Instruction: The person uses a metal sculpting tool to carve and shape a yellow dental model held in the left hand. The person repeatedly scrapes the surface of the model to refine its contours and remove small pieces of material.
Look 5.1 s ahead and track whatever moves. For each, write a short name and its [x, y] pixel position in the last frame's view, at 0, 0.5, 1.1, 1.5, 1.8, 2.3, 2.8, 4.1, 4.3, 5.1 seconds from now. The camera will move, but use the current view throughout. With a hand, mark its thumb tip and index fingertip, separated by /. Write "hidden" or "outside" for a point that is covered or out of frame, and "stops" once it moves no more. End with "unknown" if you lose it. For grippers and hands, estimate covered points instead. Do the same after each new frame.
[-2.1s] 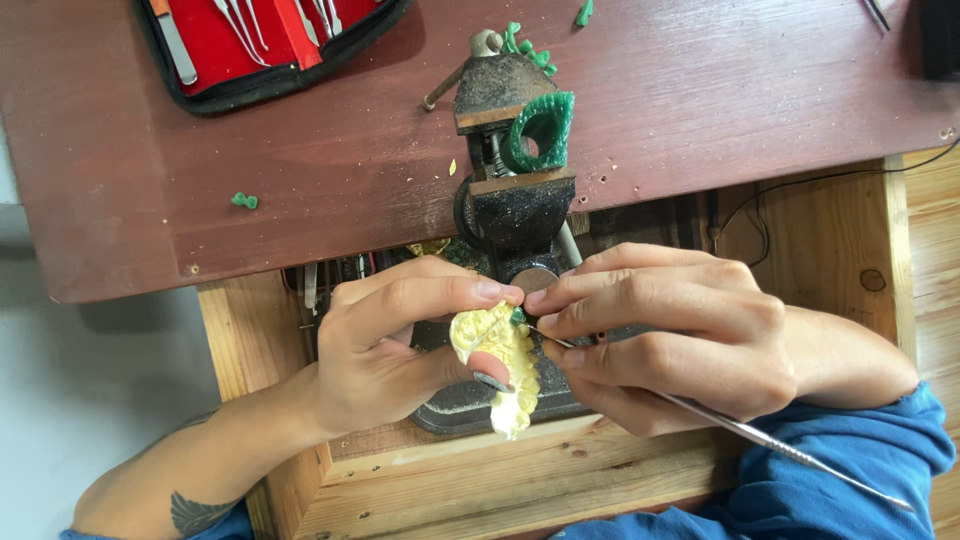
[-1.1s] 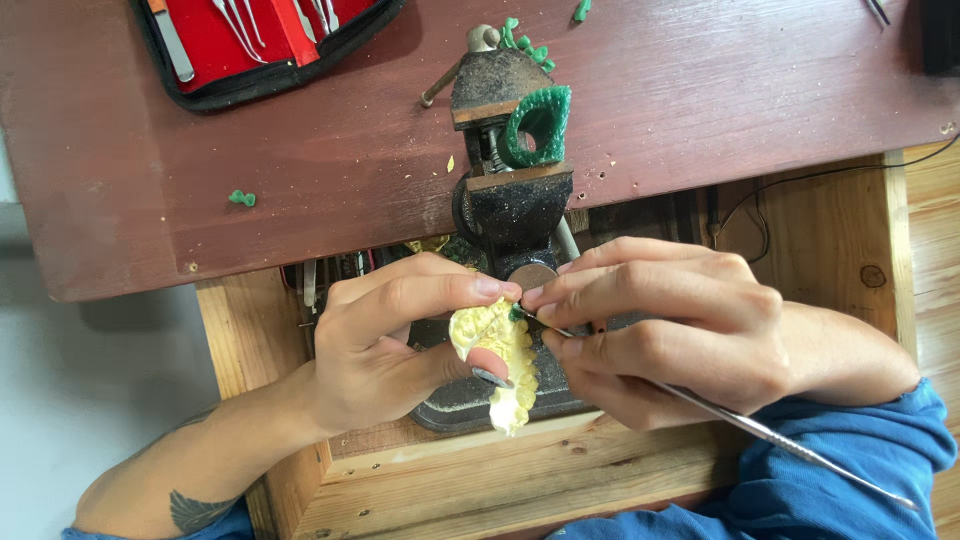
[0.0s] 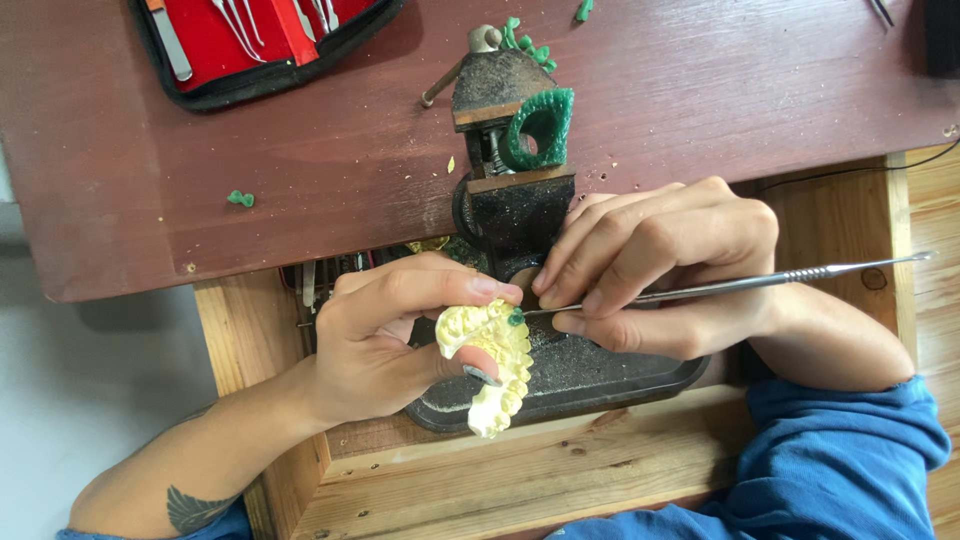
metal sculpting tool: [723, 287] [717, 279] [719, 275] [732, 279] [740, 326] [722, 325] [732, 320] [728, 324] [729, 329] [729, 268]
left hand: [493, 369]/[484, 295] [491, 365]/[488, 292] [491, 360]/[493, 289] [492, 359]/[495, 286] [490, 360]/[498, 271] [493, 360]/[503, 271] [495, 359]/[504, 273] [494, 362]/[500, 292] [494, 362]/[500, 292] [492, 354]/[503, 282]
right hand: [558, 332]/[598, 317] [563, 331]/[594, 315] [563, 334]/[598, 321] [591, 339]/[603, 330] [600, 347]/[608, 341] [592, 344]/[596, 343] [609, 343]/[593, 342] [582, 336]/[589, 338] [585, 341]/[586, 339] [576, 330]/[600, 312]

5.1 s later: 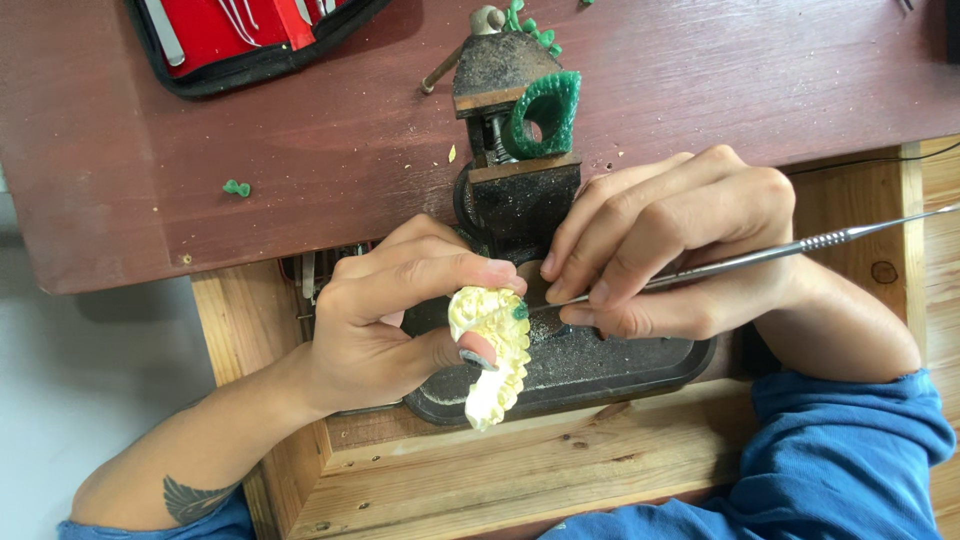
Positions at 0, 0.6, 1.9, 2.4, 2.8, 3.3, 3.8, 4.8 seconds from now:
yellow dental model: [504, 337] [506, 338] [503, 339] [504, 339] [501, 336] [502, 338] [504, 340] [516, 358]
metal sculpting tool: [739, 261] [744, 263] [744, 324] [749, 324] [753, 284] [748, 278] [747, 281] [716, 429]
left hand: [492, 349]/[503, 275] [492, 348]/[505, 273] [488, 344]/[512, 259] [488, 346]/[513, 262] [484, 344]/[504, 267] [485, 345]/[502, 276] [489, 349]/[501, 278] [514, 393]/[488, 323]
right hand: [579, 324]/[604, 306] [572, 327]/[607, 312] [594, 344]/[605, 345] [589, 344]/[603, 342] [585, 330]/[607, 323] [575, 326]/[602, 318] [572, 328]/[603, 320] [562, 373]/[588, 371]

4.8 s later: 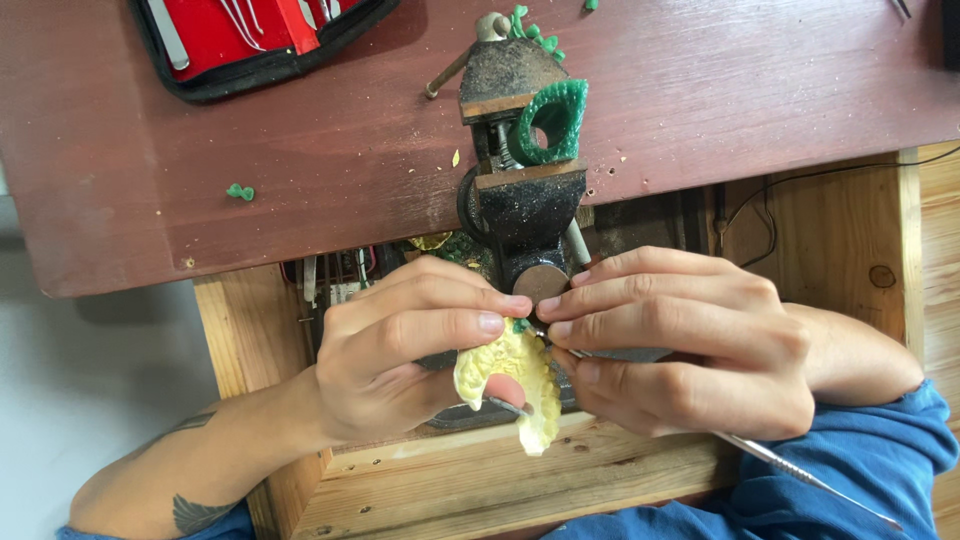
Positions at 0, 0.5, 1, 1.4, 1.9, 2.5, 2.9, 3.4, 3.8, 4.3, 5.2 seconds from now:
metal sculpting tool: [720, 434] [718, 434] [723, 421] [723, 422] [738, 288] [738, 276] [744, 278] [742, 288] [738, 292] stops
left hand: [517, 397]/[493, 328] [519, 400]/[492, 333] [522, 399]/[494, 331] [522, 399]/[493, 329] [506, 381]/[497, 309] [505, 372]/[503, 299] stops
right hand: [566, 378]/[592, 376] [562, 378]/[597, 379] [564, 376]/[597, 372] [577, 380]/[598, 376] [573, 334]/[605, 320] [573, 336]/[604, 326] [581, 338]/[607, 327] [614, 343]/[604, 337] stops

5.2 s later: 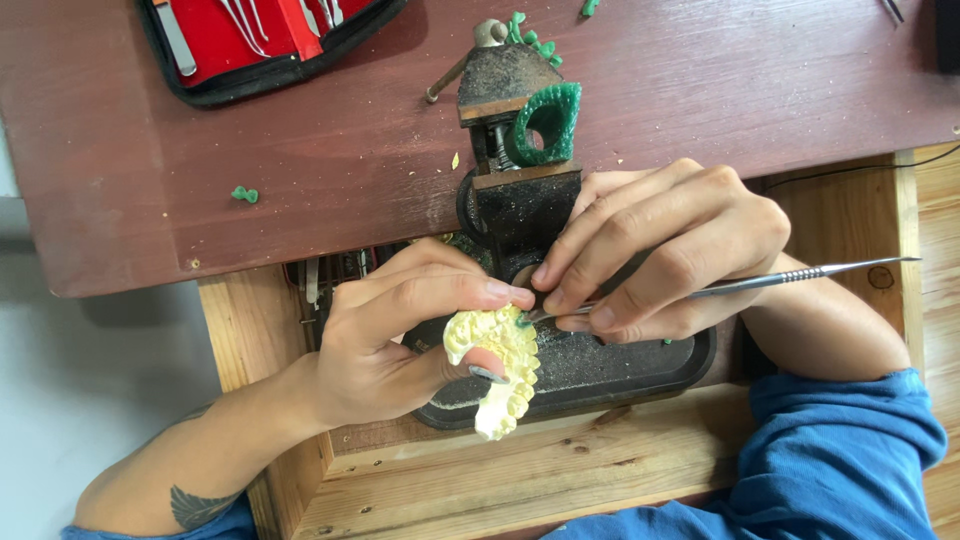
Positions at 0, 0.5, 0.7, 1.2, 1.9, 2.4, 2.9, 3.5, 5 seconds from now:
metal sculpting tool: [726, 288] [730, 301] [731, 298] [733, 301] [740, 299] [737, 308] [745, 316] [747, 290] [735, 249]
right hand: [606, 337]/[598, 330] [612, 347]/[597, 337] [610, 342]/[596, 335] [597, 341]/[599, 335] [595, 343]/[603, 337] [588, 343]/[605, 336] [582, 342]/[598, 338] [576, 331]/[607, 322] [578, 332]/[609, 309]

